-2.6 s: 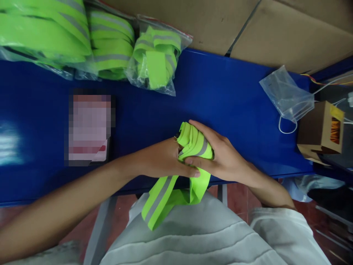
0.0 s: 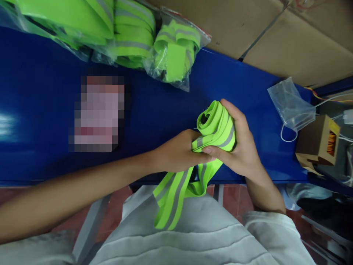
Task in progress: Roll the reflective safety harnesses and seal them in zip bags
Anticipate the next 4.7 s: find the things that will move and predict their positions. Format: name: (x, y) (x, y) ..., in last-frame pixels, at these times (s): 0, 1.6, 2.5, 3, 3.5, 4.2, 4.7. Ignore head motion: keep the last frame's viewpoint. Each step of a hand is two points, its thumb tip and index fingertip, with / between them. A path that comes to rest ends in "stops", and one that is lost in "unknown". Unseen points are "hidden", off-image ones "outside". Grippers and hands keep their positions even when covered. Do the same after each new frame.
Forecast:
neon green reflective harness: (212, 136) (218, 139) (214, 146) (203, 132) (207, 141) (223, 120) (230, 117)
left hand: (214, 158)/(211, 157) (219, 158)/(223, 149) (209, 173)/(204, 176) (212, 149)/(206, 151) (213, 168)/(208, 172) (211, 154)/(212, 153) (214, 126)/(215, 137)
right hand: (202, 153)/(222, 101) (224, 138)/(217, 121) (229, 135)/(197, 132) (200, 165)/(207, 112) (203, 154)/(204, 121) (221, 128)/(225, 112) (230, 121)/(230, 111)

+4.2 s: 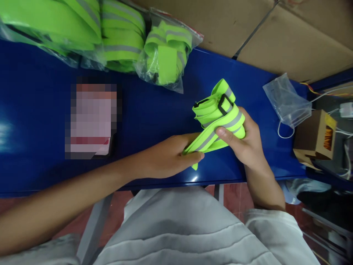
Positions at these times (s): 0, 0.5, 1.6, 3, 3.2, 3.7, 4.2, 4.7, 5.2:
neon green reflective harness: (218, 121) (225, 118) (217, 123) (215, 122) (214, 123) (210, 126) (213, 124) (212, 127) (202, 129)
left hand: (207, 156)/(209, 154) (209, 129)/(210, 140) (210, 160)/(210, 144) (210, 148)/(203, 144) (210, 143)/(202, 153) (209, 155)/(206, 143) (204, 150)/(202, 147) (205, 155)/(202, 159) (206, 152)/(198, 157)
right hand: (216, 130)/(221, 113) (225, 122)/(225, 111) (221, 122)/(217, 109) (214, 130)/(218, 113) (213, 131)/(219, 109) (210, 138)/(213, 114) (219, 126)/(215, 118) (233, 112)/(203, 120) (212, 146)/(206, 108)

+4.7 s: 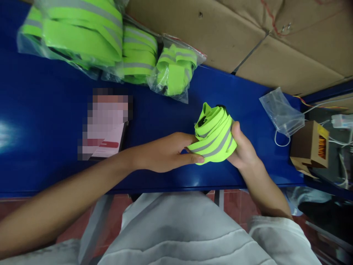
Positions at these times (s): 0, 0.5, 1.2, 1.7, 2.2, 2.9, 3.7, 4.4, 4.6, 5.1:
neon green reflective harness: (214, 135) (205, 136) (204, 135) outside (317, 99) (237, 115) (246, 141) (221, 152) (220, 153) (217, 151)
clear zip bag: (282, 112) (282, 112) (282, 112) (282, 112) (224, 126) (177, 131) (196, 140) (176, 149) (173, 155) (171, 145)
left hand: (208, 160)/(205, 164) (209, 157)/(201, 162) (201, 149)/(186, 151) (247, 125)/(252, 124) (225, 141)/(221, 137) (201, 146)/(203, 115) (207, 159)/(217, 115) (202, 161)/(216, 122) (201, 165)/(212, 115) (200, 162)/(209, 125)
right hand: (233, 122)/(206, 128) (215, 151)/(209, 117) (200, 155)/(208, 123) outside (330, 105)/(322, 80) (241, 120)/(234, 108) (244, 160)/(242, 124) (221, 167)/(214, 138) (219, 165)/(212, 141) (214, 163)/(207, 138)

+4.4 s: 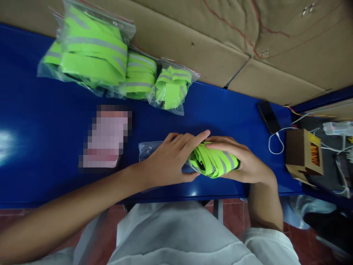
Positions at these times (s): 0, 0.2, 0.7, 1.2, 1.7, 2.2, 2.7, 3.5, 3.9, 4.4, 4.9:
neon green reflective harness: (214, 160) (213, 161) (210, 159) (207, 157) (207, 160) (209, 158) (204, 162) (203, 168) (204, 162) (203, 159) (199, 157)
clear zip bag: (171, 158) (168, 164) (167, 155) (165, 154) (160, 144) (169, 145) (179, 156) (180, 163) (185, 157) (182, 156) (187, 157)
left hand: (197, 170)/(208, 133) (196, 173)/(205, 127) (196, 171)/(202, 135) (198, 175)/(209, 140) (205, 177)/(212, 135) (198, 173)/(203, 140) (202, 187)/(204, 142) (207, 171)/(203, 165) (201, 167)/(203, 156) (207, 165)/(206, 151) (208, 164)/(205, 148)
right hand: (215, 176)/(206, 147) (213, 173)/(205, 151) (209, 171)/(201, 147) (206, 168)/(201, 147) (201, 171)/(200, 151) (204, 160)/(205, 150) (203, 165)/(206, 149) (206, 164)/(210, 152) (208, 165)/(210, 154) (204, 168)/(209, 147) (197, 178)/(212, 132)

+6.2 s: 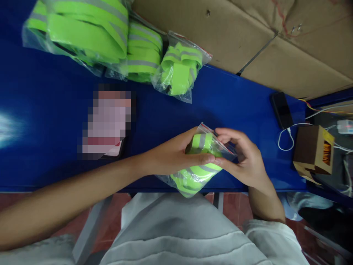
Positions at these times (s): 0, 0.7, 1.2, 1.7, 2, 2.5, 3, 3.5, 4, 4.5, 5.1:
neon green reflective harness: (195, 165) (198, 183) (197, 161) (195, 154) (194, 158) (196, 162) (199, 170) (198, 171) (198, 176) (197, 170) (203, 173)
clear zip bag: (196, 161) (202, 175) (197, 154) (196, 148) (195, 152) (196, 157) (199, 164) (199, 166) (198, 172) (195, 166) (202, 169)
left hand: (218, 158)/(217, 140) (220, 167)/(224, 148) (204, 123)/(204, 124) (190, 117)/(192, 119) (188, 110)/(193, 120) (191, 116)/(197, 123) (197, 123)/(201, 131) (199, 130)/(200, 135) (199, 135)/(202, 135) (124, 129)/(123, 110) (208, 136)/(206, 141)
right hand: (212, 161)/(216, 132) (205, 186)/(200, 149) (217, 138)/(216, 136) (228, 127)/(222, 129) (226, 128)/(227, 135) (225, 131)/(225, 135) (220, 138)/(221, 139) (215, 141)/(216, 143) (211, 144)/(211, 145) (208, 138)/(209, 140) (214, 143)/(214, 143)

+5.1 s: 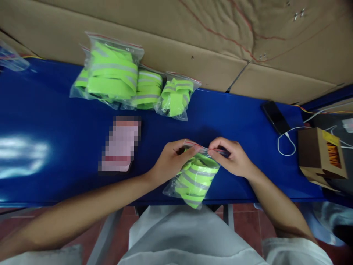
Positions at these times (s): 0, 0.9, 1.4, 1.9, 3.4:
neon green reflective harness: (195, 179) (192, 185) (190, 190) (190, 190) (160, 79)
clear zip bag: (194, 175) (191, 182) (189, 187) (189, 187) (160, 77)
left hand: (202, 147)/(202, 151) (198, 151)/(197, 155) (201, 156)/(200, 159) (200, 159)/(200, 161) (176, 113)/(151, 67)
right hand: (208, 153)/(209, 153) (207, 157)/(208, 158) (203, 161)/(204, 161) (202, 161)/(202, 161) (217, 136)/(208, 127)

